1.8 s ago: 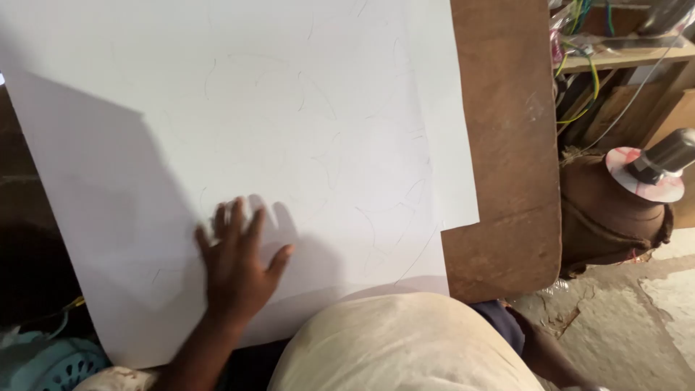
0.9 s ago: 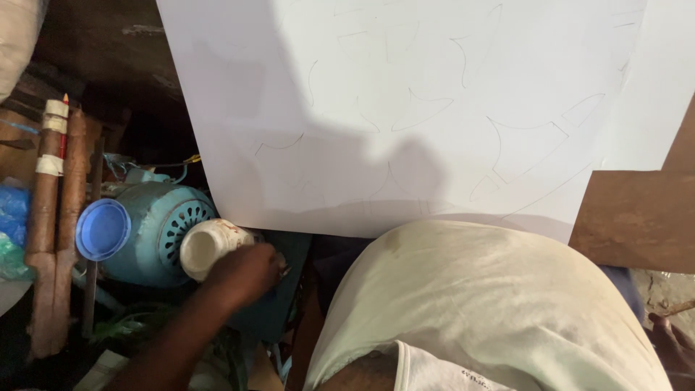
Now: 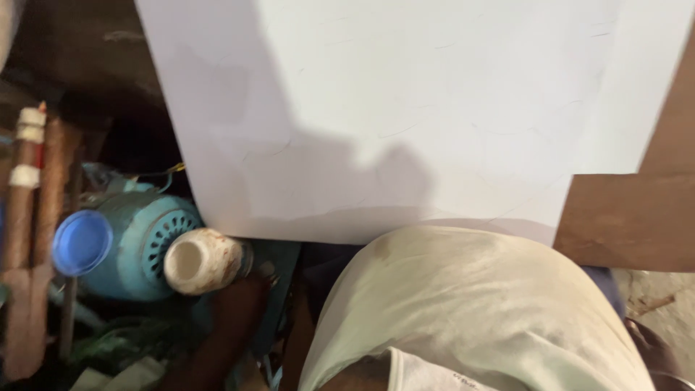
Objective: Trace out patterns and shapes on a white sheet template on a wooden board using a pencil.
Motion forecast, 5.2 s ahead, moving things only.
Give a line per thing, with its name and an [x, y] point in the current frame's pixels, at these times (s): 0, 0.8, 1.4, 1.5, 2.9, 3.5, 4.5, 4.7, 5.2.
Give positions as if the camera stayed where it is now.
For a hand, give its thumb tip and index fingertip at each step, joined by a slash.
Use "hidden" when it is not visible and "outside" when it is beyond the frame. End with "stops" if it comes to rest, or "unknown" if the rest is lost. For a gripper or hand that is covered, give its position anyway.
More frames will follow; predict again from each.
red pencil: hidden [343, 235] [567, 225] [569, 210] [622, 193] [573, 184] hidden hidden hidden
left hand: [263, 286]/[257, 290] [346, 242]/[340, 243] [570, 233]/[566, 226] [573, 224]/[570, 212] [507, 154]/[521, 79] [519, 149]/[528, 70] [518, 148]/[524, 69] stops
right hand: [626, 320]/[623, 318] outside [582, 228]/[595, 210] [592, 228]/[606, 216] [626, 198]/[631, 185] [583, 193]/[583, 183] [579, 166]/[578, 164] [583, 159]/[578, 159] [594, 135]/[580, 143]

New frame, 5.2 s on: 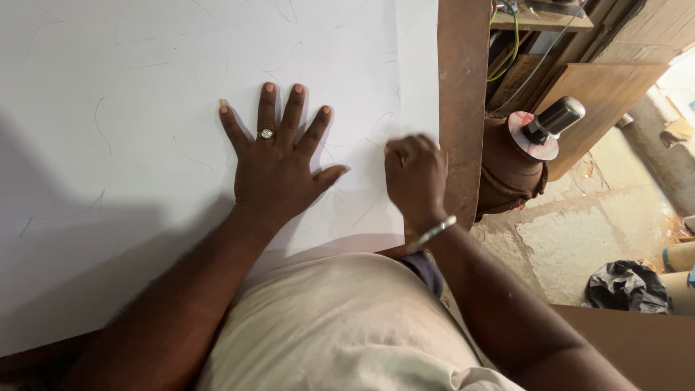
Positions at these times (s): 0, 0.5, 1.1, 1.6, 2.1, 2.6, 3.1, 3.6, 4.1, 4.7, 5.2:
right hand: [395, 150]/[388, 157] [394, 146]/[388, 153] [389, 143]/[383, 150] [391, 170]/[387, 175] [387, 164]/[386, 171] [388, 139]/[385, 148] [385, 126]/[383, 135] [385, 130]/[379, 136] [383, 135]/[382, 142] [387, 93]/[387, 99] [385, 65]/[389, 80]

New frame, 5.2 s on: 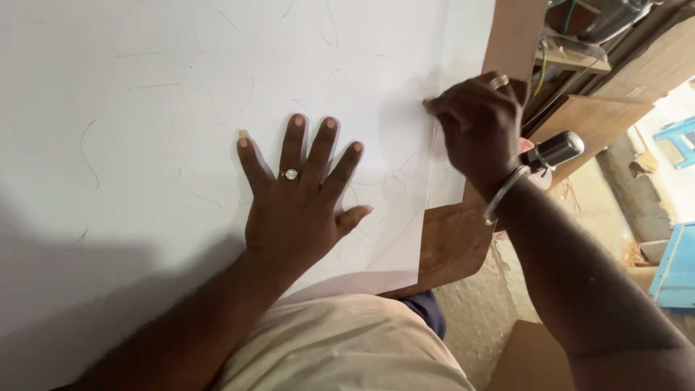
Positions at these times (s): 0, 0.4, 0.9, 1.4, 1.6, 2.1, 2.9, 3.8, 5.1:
left hand: [368, 211]/[355, 149] [362, 210]/[352, 147] [351, 204]/[345, 148] [352, 204]/[346, 154] [351, 206]/[344, 159] [349, 205]/[346, 156] [355, 215]/[349, 168] stops
right hand: [431, 96]/[434, 112] [425, 94]/[427, 97] [425, 15]/[428, 23] outside [429, 33]/[428, 39] outside outside unknown

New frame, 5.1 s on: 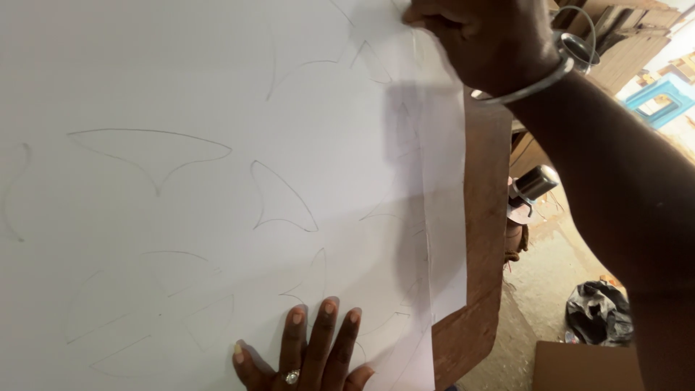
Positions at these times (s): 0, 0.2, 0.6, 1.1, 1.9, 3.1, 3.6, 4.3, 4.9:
red pencil: hidden hidden hidden hidden [427, 42] [345, 21] [363, 143] [373, 191] [398, 276]
left hand: [367, 370]/[350, 313] [372, 367]/[351, 312] [371, 365]/[350, 311] [368, 367]/[350, 313] [368, 370]/[349, 316] [363, 371]/[345, 313] [365, 372]/[344, 314] [366, 366]/[344, 313] [368, 360]/[329, 309]
right hand: [407, 20]/[417, 24] [418, 17]/[428, 28] [413, 33]/[416, 39] [409, 91]/[407, 104] [411, 96]/[413, 91] [396, 16]/[399, 30] [399, 130]/[403, 137] [411, 181]/[411, 187] [432, 276]/[428, 273]

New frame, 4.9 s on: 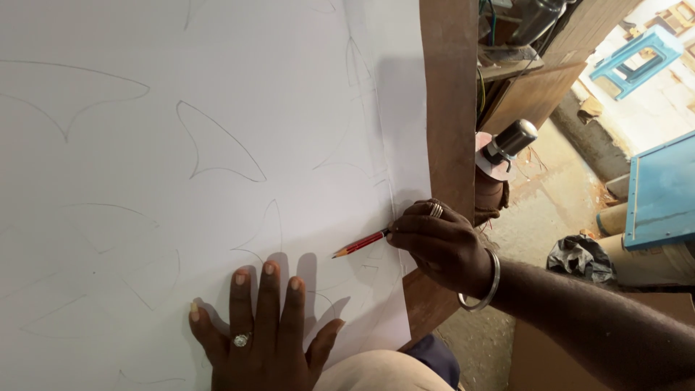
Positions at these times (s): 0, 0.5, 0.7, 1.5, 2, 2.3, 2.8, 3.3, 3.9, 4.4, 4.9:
red pencil: [363, 242] [346, 216] [331, 156] [336, 208] [366, 304] [347, 239] [352, 257] [310, 69] outside outside outside
left hand: [333, 324]/[291, 276] [333, 326]/[291, 275] [330, 326]/[287, 276] [330, 319]/[286, 274] [334, 319]/[289, 276] [331, 318]/[285, 275] [329, 321]/[285, 273] [326, 334]/[287, 284] [324, 349]/[294, 298] [328, 347]/[296, 297] [331, 342]/[293, 292]
right hand: [397, 241]/[392, 238] [387, 216]/[382, 214] [371, 155]/[374, 160] [376, 208]/[375, 210] [398, 303]/[394, 297] [379, 246]/[380, 243] [386, 258]/[382, 255] [353, 71]/[359, 83] outside outside outside

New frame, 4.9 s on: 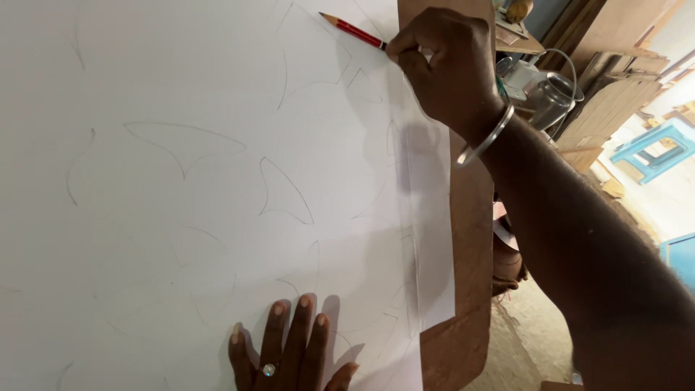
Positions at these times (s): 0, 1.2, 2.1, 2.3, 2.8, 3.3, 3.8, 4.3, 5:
red pencil: [356, 32] [356, 70] [377, 219] [374, 176] [388, 227] [373, 187] [378, 199] [383, 299] [388, 281]
left hand: [348, 370]/[317, 317] [348, 365]/[319, 314] [348, 365]/[321, 313] [346, 360]/[319, 311] [347, 361]/[321, 310] [348, 356]/[320, 310] [349, 355]/[318, 306] [349, 349]/[315, 300] [349, 344]/[311, 298]
right hand: [407, 44]/[400, 55] [394, 69]/[395, 79] [406, 206]/[408, 213] [404, 174]/[410, 182] [411, 225]/[413, 231] [404, 188]/[407, 197] [405, 210]/[405, 215] [413, 296]/[410, 297] [419, 283]/[413, 283]

